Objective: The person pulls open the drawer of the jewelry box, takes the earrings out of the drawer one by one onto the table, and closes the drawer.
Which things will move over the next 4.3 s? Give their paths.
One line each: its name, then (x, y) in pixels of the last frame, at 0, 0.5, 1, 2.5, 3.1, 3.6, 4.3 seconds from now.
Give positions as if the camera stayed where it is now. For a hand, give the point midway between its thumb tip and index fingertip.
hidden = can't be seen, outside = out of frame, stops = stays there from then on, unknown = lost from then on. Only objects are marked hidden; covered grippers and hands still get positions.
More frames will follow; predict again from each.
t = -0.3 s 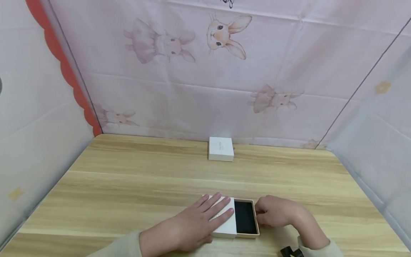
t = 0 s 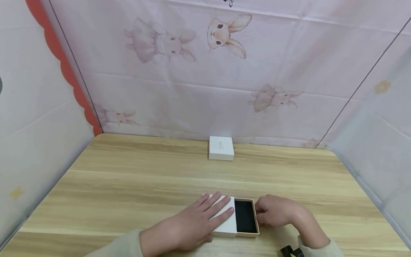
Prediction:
right hand: (257, 220) (256, 220) (256, 220) (253, 220) (251, 220) stops

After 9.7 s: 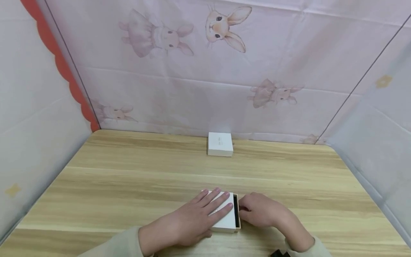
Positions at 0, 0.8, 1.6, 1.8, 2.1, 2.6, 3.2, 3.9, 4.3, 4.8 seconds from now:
right hand: (238, 214) (236, 215) (233, 215) (230, 214) (230, 214) (228, 213) (228, 213) (235, 206) (230, 170) (223, 148)

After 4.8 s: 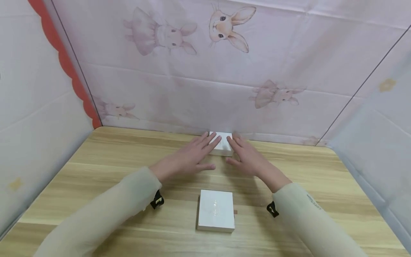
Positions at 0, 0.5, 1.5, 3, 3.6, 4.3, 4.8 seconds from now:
small white jewelry box with sliding drawer: (222, 143) (222, 143) (221, 147) (218, 170) (221, 172) (217, 173) (217, 173)
left hand: (216, 152) (216, 146) (218, 150) (216, 175) (213, 177) (216, 178) (219, 178)
right hand: (224, 148) (222, 139) (218, 148) (219, 173) (232, 162) (229, 175) (228, 175)

